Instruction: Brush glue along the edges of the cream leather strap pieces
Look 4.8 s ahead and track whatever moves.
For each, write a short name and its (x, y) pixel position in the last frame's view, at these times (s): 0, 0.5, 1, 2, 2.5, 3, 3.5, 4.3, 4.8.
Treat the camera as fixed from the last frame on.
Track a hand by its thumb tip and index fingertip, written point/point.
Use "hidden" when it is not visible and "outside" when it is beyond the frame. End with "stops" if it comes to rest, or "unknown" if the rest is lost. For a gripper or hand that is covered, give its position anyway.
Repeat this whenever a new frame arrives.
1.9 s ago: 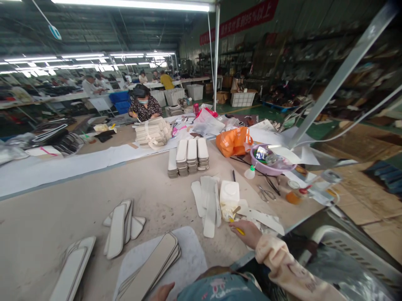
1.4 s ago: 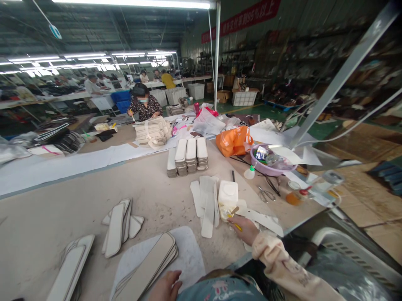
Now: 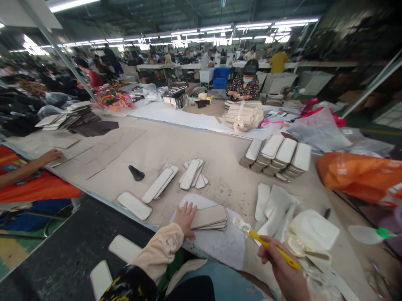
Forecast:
yellow glue brush: (264, 243) (227, 228) (195, 216) (220, 216) (208, 215) (194, 215) (231, 223) (198, 216) (194, 215)
left hand: (195, 239)/(197, 207) (189, 232)/(196, 204) (181, 227)/(183, 204) stops
right hand: (271, 247)/(262, 239) (230, 227)/(226, 225) (195, 211)/(195, 215) (216, 210)/(217, 214) (207, 212)/(206, 215) (193, 211)/(192, 215) (226, 218)/(226, 221) (195, 215)/(194, 216) (191, 211)/(191, 214)

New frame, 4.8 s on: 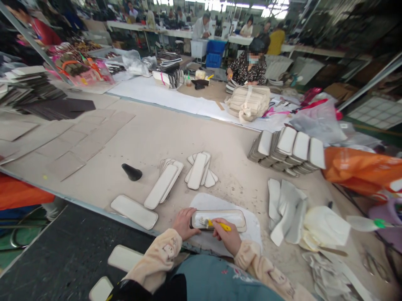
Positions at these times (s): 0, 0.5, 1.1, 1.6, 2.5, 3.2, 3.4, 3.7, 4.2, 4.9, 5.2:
yellow glue brush: (217, 225) (212, 221) (300, 254) outside outside outside outside (379, 286) (292, 245) (249, 213) (246, 213)
thin cream lining strip: (285, 223) (285, 223) (285, 223) (285, 223) (285, 219) (295, 222) (315, 231) (335, 286) (252, 272) (217, 216) (215, 217)
left hand: (199, 234)/(197, 210) (198, 233)/(197, 210) (202, 225)/(195, 205) (278, 251)/(282, 250) (279, 246)/(279, 245) (292, 242)/(293, 244) (310, 248)/(308, 251) (326, 290)/(314, 288) (235, 272)/(221, 267) (192, 212)/(193, 214) (191, 212)/(192, 214)
right hand: (214, 222)/(212, 223) (210, 219)/(207, 221) (299, 252)/(288, 245) outside outside outside outside (367, 294)/(372, 284) (287, 256)/(289, 248) (242, 216)/(245, 213) (240, 213)/(242, 212)

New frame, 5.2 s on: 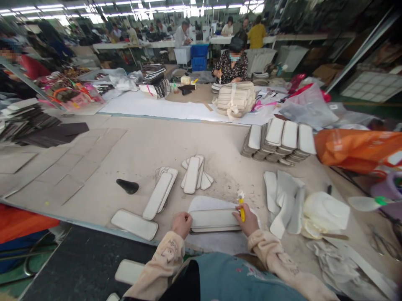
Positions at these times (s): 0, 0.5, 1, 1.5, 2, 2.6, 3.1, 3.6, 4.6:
yellow glue brush: (242, 210) (241, 209) (240, 210) (244, 209) (243, 209) (243, 209) (215, 218) (246, 213) (290, 233)
dark-edged leather strap piece: (214, 220) (214, 220) (214, 220) (214, 220) (214, 220) (214, 220) (214, 220) (216, 220) (258, 229)
thin cream lining strip: (214, 218) (213, 218) (212, 219) (214, 218) (214, 218) (214, 218) (214, 218) (216, 218) (256, 228)
left hand: (188, 217)/(190, 219) (188, 218)/(188, 216) (192, 220)/(189, 222) (192, 220)/(189, 223) (192, 220)/(188, 224) (192, 220)/(189, 224) (193, 219)/(189, 223) (194, 219)/(190, 223) (250, 204)/(240, 195)
right hand: (236, 212)/(238, 209) (236, 212)/(237, 209) (235, 212)/(236, 208) (237, 214)/(240, 208) (237, 213)/(239, 210) (239, 213)/(239, 210) (213, 229)/(212, 224) (243, 219)/(242, 216) (281, 248)/(289, 237)

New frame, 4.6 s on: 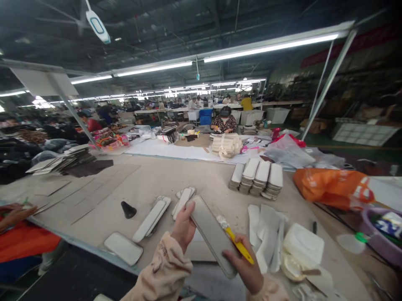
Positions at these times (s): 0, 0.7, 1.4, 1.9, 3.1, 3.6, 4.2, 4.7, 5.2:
yellow glue brush: (236, 240) (272, 274) (256, 244) (262, 254) (229, 258) (191, 243) (180, 243) (218, 244) (180, 246)
dark-edged leather strap piece: (212, 236) (230, 253) (217, 227) hidden (209, 199) stops
thin cream lining strip: (212, 236) (229, 251) (216, 228) hidden (209, 199) stops
left hand: (196, 204)/(196, 203) (216, 231)/(215, 227) (217, 215)/(216, 210) unknown
right hand: (227, 251)/(236, 244) (260, 284)/(269, 276) (249, 248)/(255, 250) (255, 254)/(257, 254) (226, 264)/(226, 265) (190, 241)/(191, 249) (179, 241)/(180, 248) (214, 239)/(215, 247) (178, 245)/(179, 251)

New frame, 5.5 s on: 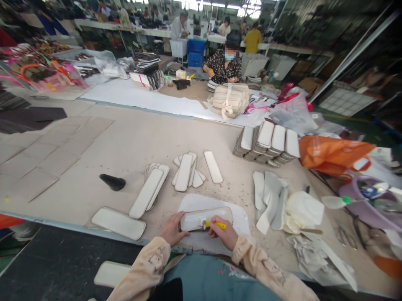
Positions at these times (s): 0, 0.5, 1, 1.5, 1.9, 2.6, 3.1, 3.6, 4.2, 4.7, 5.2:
yellow glue brush: (212, 224) (244, 223) (240, 218) (275, 227) (358, 280) (368, 274) (375, 269) (274, 232) (231, 207) stops
thin cream lining strip: (269, 212) (269, 212) (269, 212) (269, 212) (269, 212) (269, 212) (269, 233) (222, 243) (204, 217) stops
left hand: (186, 233)/(185, 213) (186, 232)/(184, 213) (185, 231)/(185, 213) (186, 231)/(182, 209) (257, 237)/(259, 230) unknown
right hand: (210, 223)/(211, 228) (241, 221)/(240, 226) (239, 217)/(238, 222) (276, 226)/(269, 229) (363, 278)/(345, 274) unknown

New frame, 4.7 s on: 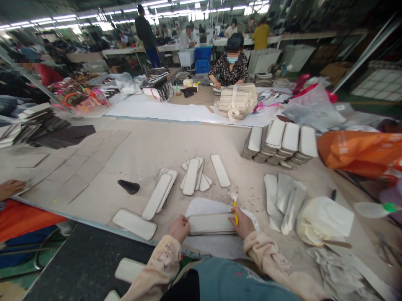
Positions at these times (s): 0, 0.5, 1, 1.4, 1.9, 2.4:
yellow glue brush: (236, 212) (236, 211) (236, 210) (214, 224) (244, 218) (252, 217)
left hand: (186, 224)/(187, 221) (191, 224)/(190, 215) (192, 223)/(190, 216) (192, 222)/(190, 216) (193, 222)/(190, 216) (200, 222)/(194, 218)
right hand: (232, 217)/(231, 213) (233, 217)/(232, 213) (234, 217)/(231, 213) (215, 238)/(211, 231) (240, 225)/(239, 221) (244, 222)/(248, 219)

